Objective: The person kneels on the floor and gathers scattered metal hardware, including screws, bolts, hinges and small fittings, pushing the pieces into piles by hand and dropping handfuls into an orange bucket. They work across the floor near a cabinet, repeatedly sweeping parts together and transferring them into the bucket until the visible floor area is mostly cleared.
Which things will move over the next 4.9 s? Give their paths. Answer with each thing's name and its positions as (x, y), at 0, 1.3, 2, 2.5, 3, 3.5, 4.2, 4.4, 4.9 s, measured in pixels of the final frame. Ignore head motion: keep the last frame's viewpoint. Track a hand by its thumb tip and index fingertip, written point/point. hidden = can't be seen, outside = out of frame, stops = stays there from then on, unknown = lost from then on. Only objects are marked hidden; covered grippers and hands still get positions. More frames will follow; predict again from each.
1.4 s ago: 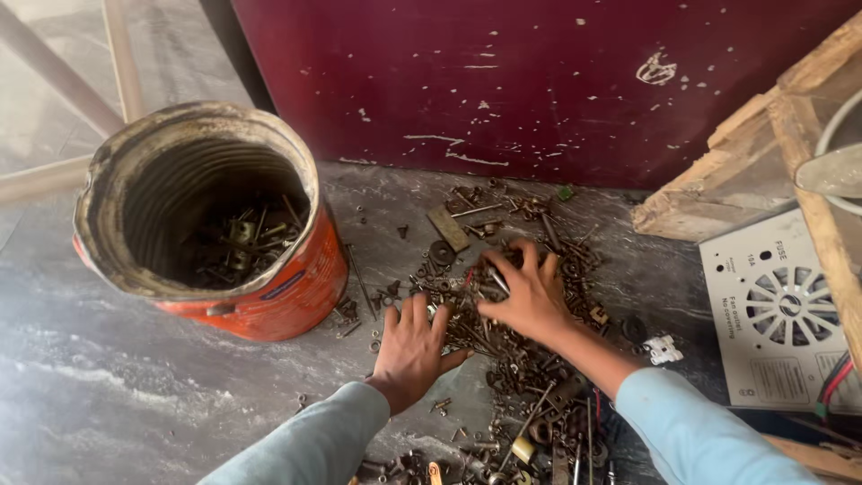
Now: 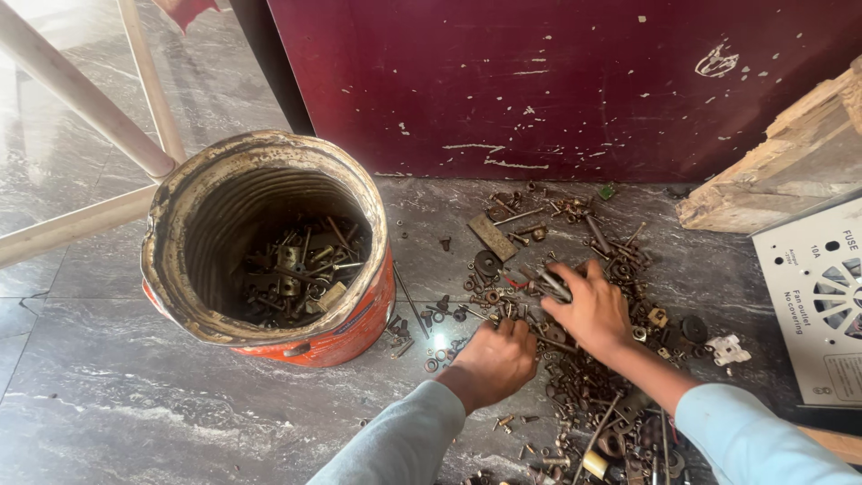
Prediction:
handful of screws and bolts with red wire: (536, 296) (470, 172) (301, 197) (300, 228) (299, 258) stops
handful of screws, nuts and washers: hidden hidden hidden hidden (489, 318) (479, 319) (478, 332) stops
left hand: (524, 359)/(510, 349) (454, 171)/(436, 183) (287, 170)/(284, 197) (330, 203)/(313, 208) (438, 358)/(457, 299) (485, 398)/(456, 319) (466, 349)/(457, 338) (475, 353)/(460, 333) (484, 350)/(454, 294)
right hand: (552, 298)/(559, 263) (458, 169)/(467, 165) (285, 193)/(273, 177) (338, 212)/(321, 175) (479, 279)/(497, 187) (496, 362)/(486, 258) (487, 350)/(487, 309) (493, 343)/(495, 307) (488, 337)/(490, 299)

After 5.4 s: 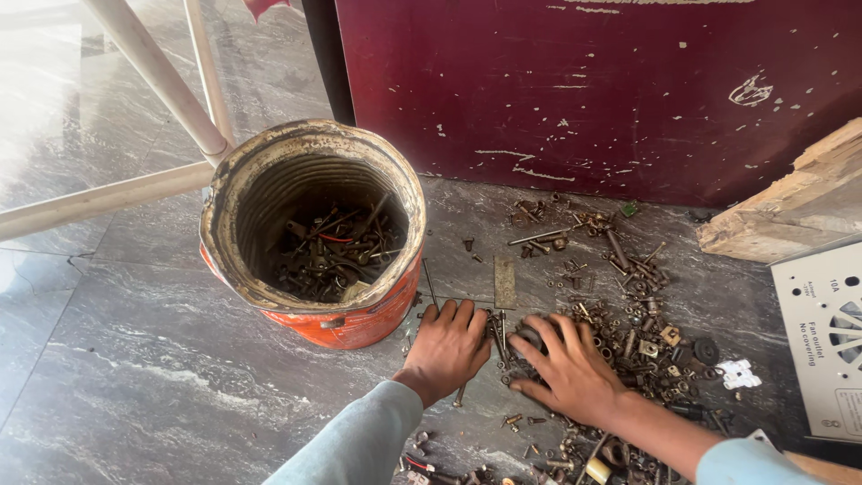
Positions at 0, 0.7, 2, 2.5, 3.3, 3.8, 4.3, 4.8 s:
handful of screws, nuts and washers: (501, 344) (510, 321) (401, 133) (351, 206) hidden hidden hidden hidden
handful of screws and nuts: hidden hidden hidden hidden (560, 343) (540, 344) (536, 336) (525, 336)
left hand: (486, 342)/(475, 324) (483, 323)/(470, 315) (384, 76)/(374, 99) (354, 186)/(336, 170) (538, 305)/(538, 249) (529, 354)/(497, 293) (499, 330)/(500, 315) (530, 359)/(496, 298)
right hand: (513, 385)/(512, 332) (515, 324)/(513, 301) (410, 71)/(408, 80) (343, 173)/(345, 185) (563, 328)/(612, 243) (520, 384)/(543, 309) (545, 355)/(552, 332) (540, 359)/(545, 329)

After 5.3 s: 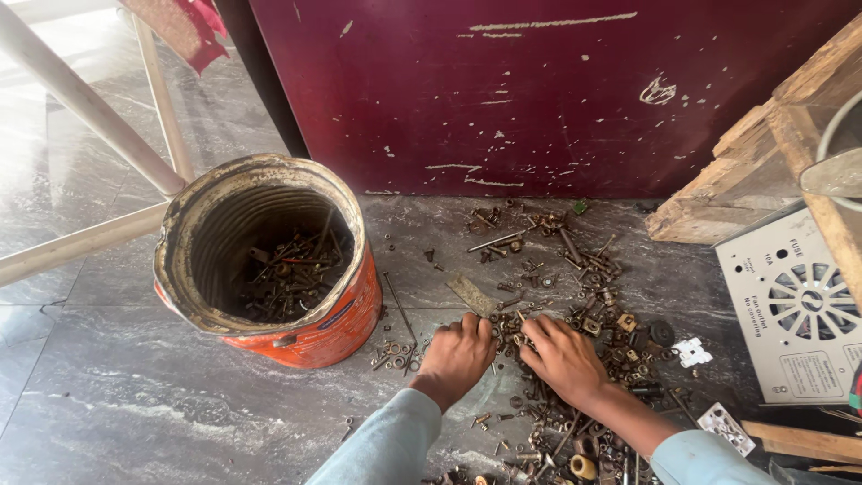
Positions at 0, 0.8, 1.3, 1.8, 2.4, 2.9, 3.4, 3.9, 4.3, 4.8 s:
handful of screws and nuts: (512, 337) (522, 275) (406, 184) (331, 229) hidden hidden hidden hidden hidden hidden
handful of screws and nuts: hidden hidden hidden hidden (524, 354) (520, 366) (509, 364) (506, 366) (503, 370) (513, 344)
left hand: (488, 348)/(474, 339) (507, 236)/(504, 247) (381, 117)/(389, 140) (319, 190)/(301, 198) (457, 341)/(464, 288) (478, 371)/(446, 343) (500, 384)/(488, 368) (504, 390)/(477, 337) (503, 396)/(481, 374) (487, 347)/(482, 345)
right hand: (519, 342)/(529, 329) (527, 243)/(519, 254) (407, 123)/(391, 140) (304, 199)/(320, 196) (504, 291)/(539, 217) (509, 407)/(524, 319) (521, 366)/(523, 347) (515, 388)/(522, 358) (512, 367)/(516, 362) (521, 321)/(530, 340)

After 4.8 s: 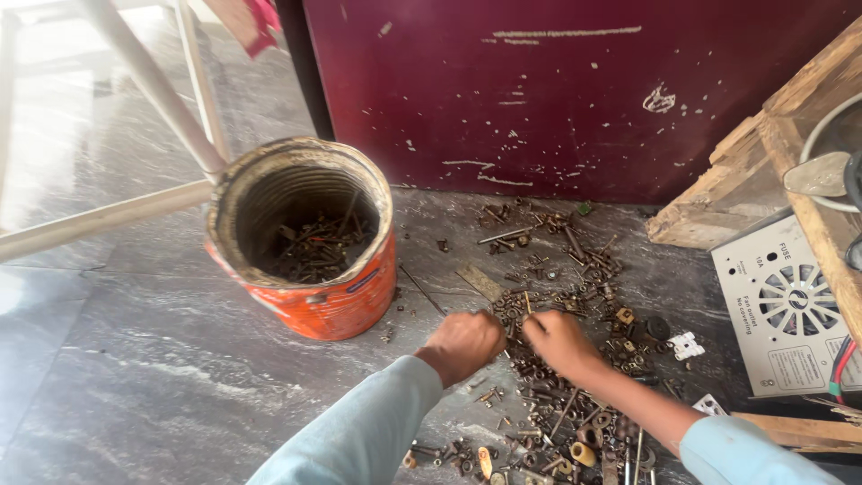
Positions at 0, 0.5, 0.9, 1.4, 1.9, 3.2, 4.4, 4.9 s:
handful of screws and nuts: (516, 334) (485, 248) (370, 162) hidden hidden hidden hidden hidden
handful of screws and long bolts: hidden hidden hidden hidden (543, 347) (518, 365) (519, 366) (529, 339)
flat rectangular metal plate: (481, 283) (481, 283) (481, 283) (481, 283) (481, 283) (481, 283) (491, 322) (485, 322)
left hand: (490, 338)/(485, 337) (480, 180)/(477, 211) (348, 90)/(363, 115) (362, 173)/(338, 180) (478, 334)/(471, 294) (523, 396)/(513, 320) (524, 392)/(508, 362) (500, 337)/(497, 333)
right hand: (524, 315)/(531, 334) (496, 197)/(485, 231) (378, 102)/(358, 137) (407, 159)/(412, 155) (529, 374)/(554, 297) (519, 381)/(524, 351) (525, 360)/(533, 354) (536, 303)/(542, 323)

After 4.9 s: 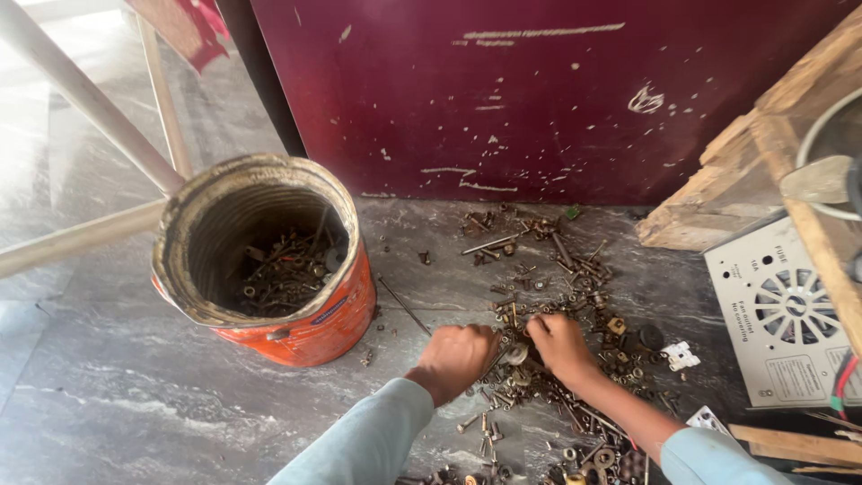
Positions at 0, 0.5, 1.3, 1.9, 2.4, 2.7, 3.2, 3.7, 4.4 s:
handful of screws and long bolts: (519, 348) (517, 260) (304, 208) hidden hidden hidden hidden hidden hidden
small handful of screws and nuts: hidden hidden hidden hidden (506, 356) (501, 374) (524, 365) (529, 361) (517, 345)
left hand: (488, 348)/(486, 343) (471, 240)/(459, 247) (278, 166)/(280, 188) (452, 323)/(449, 264) (495, 404)/(444, 322) (507, 436)/(451, 342) (465, 345)/(439, 308) (531, 425)/(499, 338) (504, 453)/(452, 357)
right hand: (524, 311)/(531, 330) (514, 221)/(516, 247) (279, 181)/(303, 200) (455, 274)/(452, 209) (493, 419)/(514, 305) (497, 446)/(498, 329) (525, 321)/(561, 261) (516, 409)/(522, 308) (503, 352)/(501, 323)

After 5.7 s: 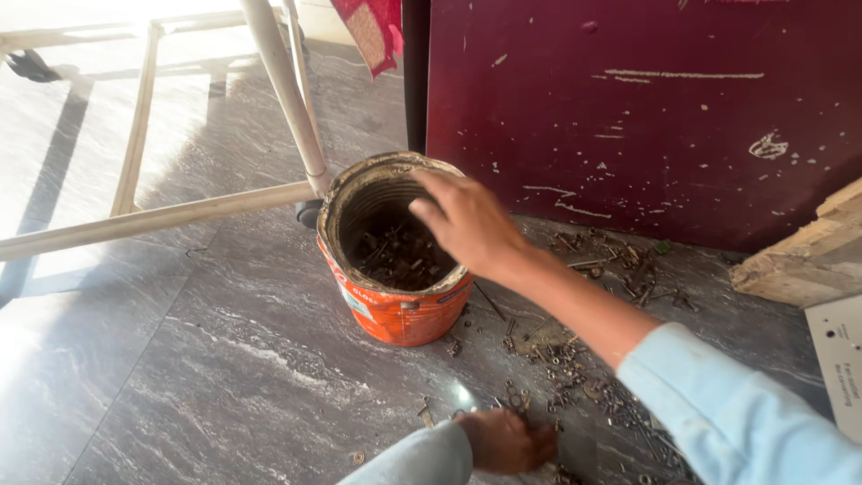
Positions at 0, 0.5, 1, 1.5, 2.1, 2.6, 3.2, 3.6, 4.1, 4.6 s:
handful of bolts and small fittings: hidden (581, 378) (554, 365) (554, 354) (519, 190) (428, 229) hidden hidden hidden hidden
heap of mixed hardware and rods: hidden hidden hidden hidden hidden hidden (651, 483) outside (623, 396) (610, 405)
cream cylindrical spacer: outside outside outside outside outside outside outside outside (595, 475) (590, 468)
left hand: (532, 453)/(550, 442) (525, 328)/(523, 312) (544, 328)/(536, 337) (525, 341)/(542, 330) (497, 186)/(503, 166) (430, 220)/(421, 207) (508, 365)/(556, 333) (500, 427)/(452, 376) (607, 420)/(575, 367) (581, 397)/(594, 388)
right hand: (414, 199)/(421, 167) (554, 399)/(609, 341) (549, 391)/(559, 366) (563, 318)/(560, 337) (525, 152)/(519, 168) (415, 206)/(418, 209) (580, 315)/(612, 268) (684, 457)/(755, 450) (622, 385)/(650, 373) (583, 440)/(601, 376)

